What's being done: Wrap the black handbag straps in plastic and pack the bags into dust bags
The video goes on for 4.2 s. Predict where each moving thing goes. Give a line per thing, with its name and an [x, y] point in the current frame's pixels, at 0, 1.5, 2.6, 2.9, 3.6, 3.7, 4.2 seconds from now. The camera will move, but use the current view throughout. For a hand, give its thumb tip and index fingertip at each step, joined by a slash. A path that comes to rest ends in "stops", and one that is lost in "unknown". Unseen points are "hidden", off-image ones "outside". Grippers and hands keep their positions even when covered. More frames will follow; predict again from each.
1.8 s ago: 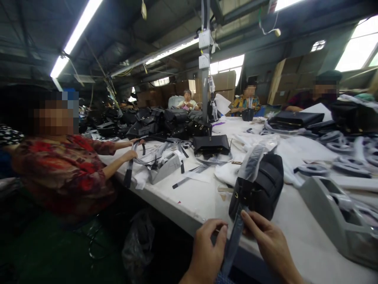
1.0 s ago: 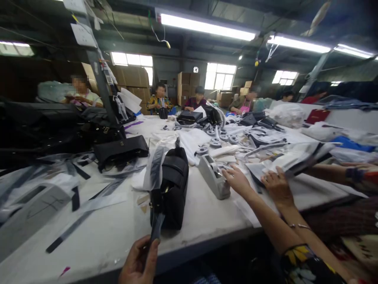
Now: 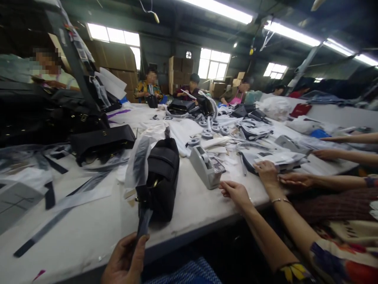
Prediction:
black handbag with plastic-wrapped strap: [159, 180] [155, 180] [153, 186] [154, 185] [149, 191] [146, 193] [158, 199]
left hand: [145, 238]/[139, 235] [148, 242]/[151, 247] [150, 240]/[154, 231] [148, 235]/[152, 232] [169, 237]/[169, 241] [161, 234]/[167, 239] [143, 224]/[128, 203]
right hand: [220, 182]/[220, 186] [137, 232]/[140, 230] [133, 267]/[142, 244] [149, 225]/[145, 227] [171, 117]/[159, 130] [152, 87]/[148, 103] [141, 104]/[152, 114]

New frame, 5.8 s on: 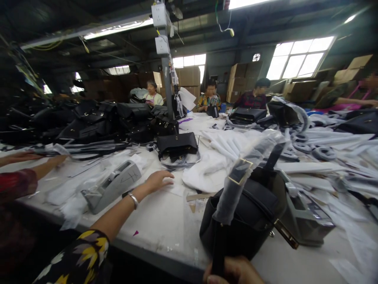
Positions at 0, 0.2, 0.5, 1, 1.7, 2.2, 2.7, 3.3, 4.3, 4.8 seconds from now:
clear plastic strap sleeve: [171, 189] [171, 189] [163, 192] [153, 196] [183, 278] outside outside outside outside [205, 261]
left hand: [172, 180]/[171, 176] [172, 188]/[170, 184] [163, 187]/[161, 185] [160, 182]/[160, 181] [191, 261]/[189, 247] [183, 276]/[177, 273] outside/[182, 281] outside/[181, 282] [185, 264]/[186, 257] [211, 223]/[212, 222]

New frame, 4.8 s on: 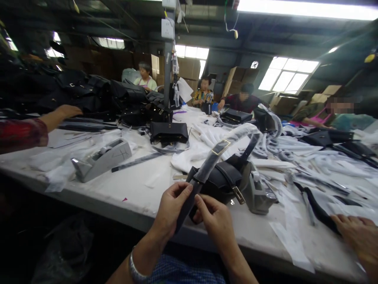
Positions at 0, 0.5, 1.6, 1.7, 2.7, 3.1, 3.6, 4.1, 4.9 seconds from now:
clear plastic strap sleeve: [185, 209] [184, 207] [184, 200] [184, 201] [187, 208] [186, 207] [186, 208] [187, 212] [188, 213]
left hand: [193, 187]/[193, 188] [184, 199]/[186, 199] [181, 216]/[192, 204] [181, 219]/[193, 206] [192, 214]/[184, 209] [192, 216]/[183, 210] [189, 217]/[182, 212] [190, 218]/[187, 213] [189, 217]/[188, 229]
right hand: [195, 196]/[191, 202] [190, 189]/[189, 200] [191, 194]/[190, 207] [190, 194]/[190, 208] [270, 186]/[267, 184] [275, 180]/[266, 185] [270, 208]/[267, 211] [195, 207]/[192, 219] [190, 210]/[185, 208]

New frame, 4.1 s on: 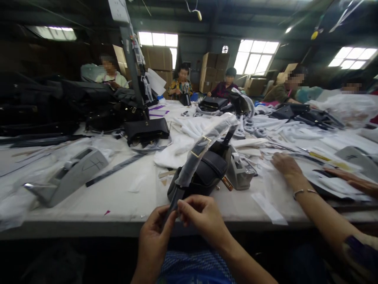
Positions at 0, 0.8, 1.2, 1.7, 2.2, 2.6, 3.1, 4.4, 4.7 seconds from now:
black handbag with plastic-wrapped strap: [201, 174] [205, 172] [205, 171] [203, 173] [203, 174] [201, 181] [204, 185] [185, 204] [179, 198]
clear plastic strap sleeve: [173, 207] [177, 207] [180, 208] [181, 207] [182, 208] [183, 213] [185, 208] [146, 222] [123, 209]
left hand: [177, 212]/[175, 208] [174, 213]/[177, 223] [178, 215]/[182, 227] [175, 212]/[180, 223] [177, 212]/[178, 232] [180, 210]/[183, 225] [166, 194]/[173, 196] unknown
right hand: [178, 202]/[178, 214] [176, 205]/[172, 204] [172, 208]/[170, 208] [173, 227]/[166, 214] [179, 204]/[168, 206] [223, 140]/[211, 137] [214, 79]/[208, 99] [201, 210]/[212, 171] [214, 191]/[212, 175]

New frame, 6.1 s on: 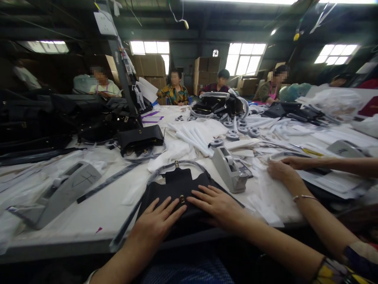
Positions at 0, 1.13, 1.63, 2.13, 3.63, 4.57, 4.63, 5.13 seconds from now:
white protective sheet: [204, 130] [202, 125] [198, 125] [186, 141] [177, 187] [156, 180] [155, 180] [152, 182]
right hand: [203, 219]/[188, 199] [208, 134]/[210, 133] [204, 122]/[207, 121] [201, 173]/[192, 169] [206, 210]/[186, 197] [179, 205]/[185, 205] [180, 203]/[185, 205] [186, 213]/[179, 200]

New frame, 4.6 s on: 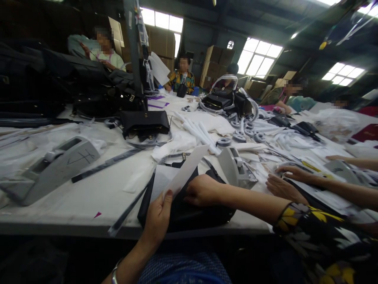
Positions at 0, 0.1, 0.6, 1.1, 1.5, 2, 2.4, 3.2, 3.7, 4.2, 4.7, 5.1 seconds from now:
white protective sheet: [177, 175] [177, 175] [176, 179] [196, 196] [186, 198] [184, 198] [183, 199] [184, 199] [183, 201] [187, 186] [187, 183] [188, 178]
left hand: [172, 190]/[177, 187] [172, 190]/[178, 187] [177, 197]/[181, 185] [183, 219]/[199, 206] [186, 222]/[195, 205] [182, 225]/[194, 206] [182, 226]/[194, 206] [189, 238]/[194, 205] [174, 229]/[182, 213] [173, 196]/[180, 185] [181, 182]/[178, 176] [180, 177]/[177, 172]
right hand: [187, 201]/[192, 201] [187, 199]/[192, 202] [196, 211]/[188, 196] [233, 217]/[225, 202] [201, 206]/[191, 194] [205, 213]/[190, 200] [205, 214]/[190, 202] [203, 211]/[190, 199] [205, 217]/[194, 196] [205, 188]/[197, 178] [199, 179]/[197, 177] [201, 175]/[200, 174]

